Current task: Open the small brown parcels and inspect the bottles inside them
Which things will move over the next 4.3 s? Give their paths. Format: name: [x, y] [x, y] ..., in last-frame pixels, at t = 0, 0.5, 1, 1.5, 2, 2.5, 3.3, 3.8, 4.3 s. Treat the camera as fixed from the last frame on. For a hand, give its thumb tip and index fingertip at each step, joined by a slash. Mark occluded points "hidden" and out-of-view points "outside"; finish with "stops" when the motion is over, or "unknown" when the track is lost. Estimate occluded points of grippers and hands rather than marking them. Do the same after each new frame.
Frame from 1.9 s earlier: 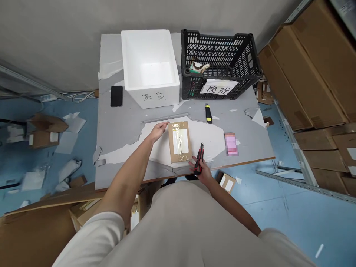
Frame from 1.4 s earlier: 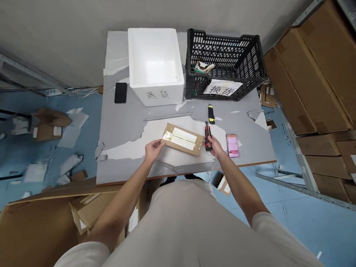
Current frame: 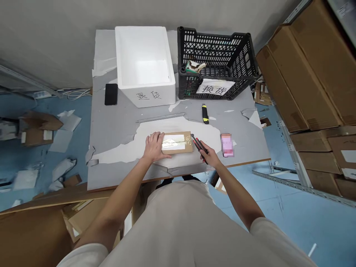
small brown cardboard parcel: [175, 142] [174, 143] [174, 145] [175, 145] [172, 145] [170, 146] [167, 142] [168, 148] [163, 141]
red and black utility knife: [200, 147] [201, 150] [201, 159] [202, 150] [203, 144] [190, 153] stops
left hand: [171, 156]/[164, 134] [171, 156]/[165, 134] [170, 156]/[166, 135] [172, 158]/[165, 135] [172, 159]/[166, 143] [171, 164]/[169, 151] [160, 161]/[155, 140] [154, 157]/[155, 142] [166, 150]/[165, 150]
right hand: [200, 150]/[200, 141] [203, 157]/[200, 146] [202, 165]/[201, 154] unknown

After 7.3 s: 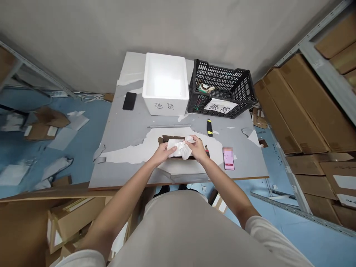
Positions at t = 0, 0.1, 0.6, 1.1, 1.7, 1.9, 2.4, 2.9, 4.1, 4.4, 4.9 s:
small brown cardboard parcel: [178, 141] [178, 141] [178, 141] [178, 141] [180, 148] [180, 147] [173, 139] [179, 134] [177, 140] stops
white packing paper: [180, 148] [176, 148] [133, 157] [138, 156] stops
green and white product box: [182, 147] [182, 147] [182, 147] [183, 148] [184, 150] [184, 149] [189, 134] [186, 160] [186, 161] [186, 164] [184, 167]
left hand: [177, 145]/[178, 147] [170, 148]/[170, 146] [140, 159]/[135, 156] [158, 162]/[145, 139] [165, 161]/[170, 143] [164, 160]/[171, 142] [166, 153]/[166, 132] [167, 148]/[164, 126] [182, 164]/[184, 159] [186, 170]/[185, 157] [186, 170]/[182, 156]
right hand: [186, 141]/[187, 140] [176, 142]/[178, 138] [135, 155]/[139, 147] unknown

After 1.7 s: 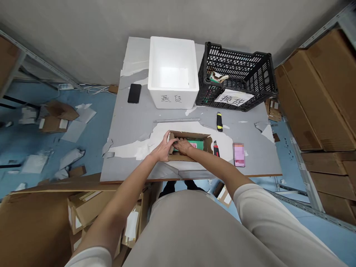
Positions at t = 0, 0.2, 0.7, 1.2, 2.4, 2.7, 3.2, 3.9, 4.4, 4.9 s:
small brown cardboard parcel: [190, 146] [190, 145] [182, 136] [189, 131] [189, 139] stops
green and white product box: [192, 145] [192, 145] [201, 131] [195, 157] [194, 157] [195, 161] [193, 164] [195, 164] [195, 162] hidden
pink bottle: hidden hidden hidden hidden [192, 159] [194, 160] [197, 161] [201, 161] [221, 144] [203, 147]
left hand: [173, 158]/[177, 139] [172, 156]/[178, 138] [173, 149]/[173, 127] [174, 143]/[171, 121] [191, 162]/[193, 156] [195, 168]/[194, 154] [195, 168]/[191, 153] [195, 168]/[191, 153] [200, 167]/[189, 146] [208, 177]/[204, 153]
right hand: [179, 150]/[172, 144] [180, 150]/[173, 143] [200, 143]/[208, 132] [194, 167]/[201, 159] [203, 160]/[197, 158] [201, 157]/[195, 153] [192, 161]/[184, 160] [208, 168]/[203, 158] [237, 171]/[254, 143] [219, 169]/[221, 149]

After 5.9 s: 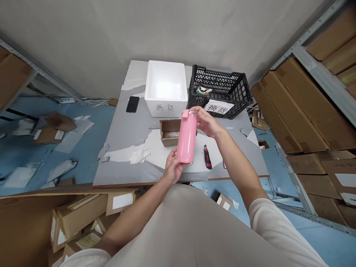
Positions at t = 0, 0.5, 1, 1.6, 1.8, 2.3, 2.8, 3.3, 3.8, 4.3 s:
green and white product box: hidden hidden [189, 159] [185, 161] [184, 161] [181, 162] [178, 160] [178, 159] [180, 159] [182, 159]
pink bottle: [187, 137] [186, 139] [185, 139] [186, 141] [187, 140] [190, 150] [186, 157] [184, 158] stops
left hand: [181, 157]/[180, 150] [178, 156]/[182, 152] [171, 154]/[184, 154] [177, 156]/[189, 156] [175, 158]/[182, 154] [184, 171]/[179, 152] [184, 168]/[180, 153] [183, 167]/[180, 152] [183, 167]/[180, 153] [182, 167]/[178, 150]
right hand: [197, 114]/[191, 113] [192, 121]/[191, 117] unknown

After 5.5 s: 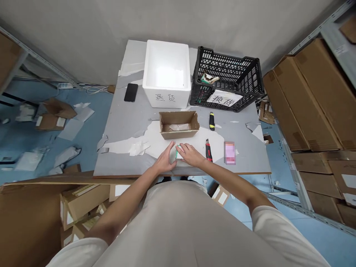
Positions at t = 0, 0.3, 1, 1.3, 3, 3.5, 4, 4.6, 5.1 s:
small brown cardboard parcel: [179, 125] [179, 125] [179, 116] [179, 118] [179, 124] [179, 133] [180, 134] [178, 142] [179, 137]
green and white product box: [178, 153] [204, 124] [215, 81] [213, 83] [219, 81] stops
left hand: [176, 161]/[173, 142] [167, 143]/[160, 128] [162, 130]/[163, 127] [162, 132]/[161, 127] [157, 135]/[158, 131] [164, 147]/[164, 140] [167, 150]/[165, 142] [165, 149]/[161, 145] [166, 144]/[162, 141]
right hand: [180, 160]/[175, 148] [212, 131]/[211, 109] [216, 85]/[218, 74] [214, 85]/[216, 77] [190, 139]/[193, 131] [194, 139]/[195, 141] [191, 151]/[193, 142] [196, 143]/[195, 146] [196, 138]/[195, 143]

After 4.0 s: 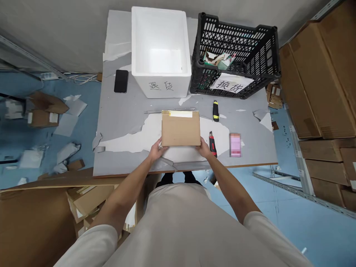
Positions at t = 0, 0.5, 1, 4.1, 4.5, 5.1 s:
small brown cardboard parcel: [181, 129] [180, 139] [180, 134] [182, 140] stops
red and black utility knife: [212, 145] [212, 145] [212, 145] [211, 137] [229, 138] [213, 138]
left hand: [168, 147]/[165, 138] [165, 148]/[161, 142] [166, 142]/[162, 138] [167, 144]/[162, 145] stops
right hand: [194, 147]/[196, 136] [200, 139]/[198, 142] [199, 134]/[198, 139] [221, 140]/[207, 136] [234, 145]/[224, 136] [210, 148]/[210, 138]

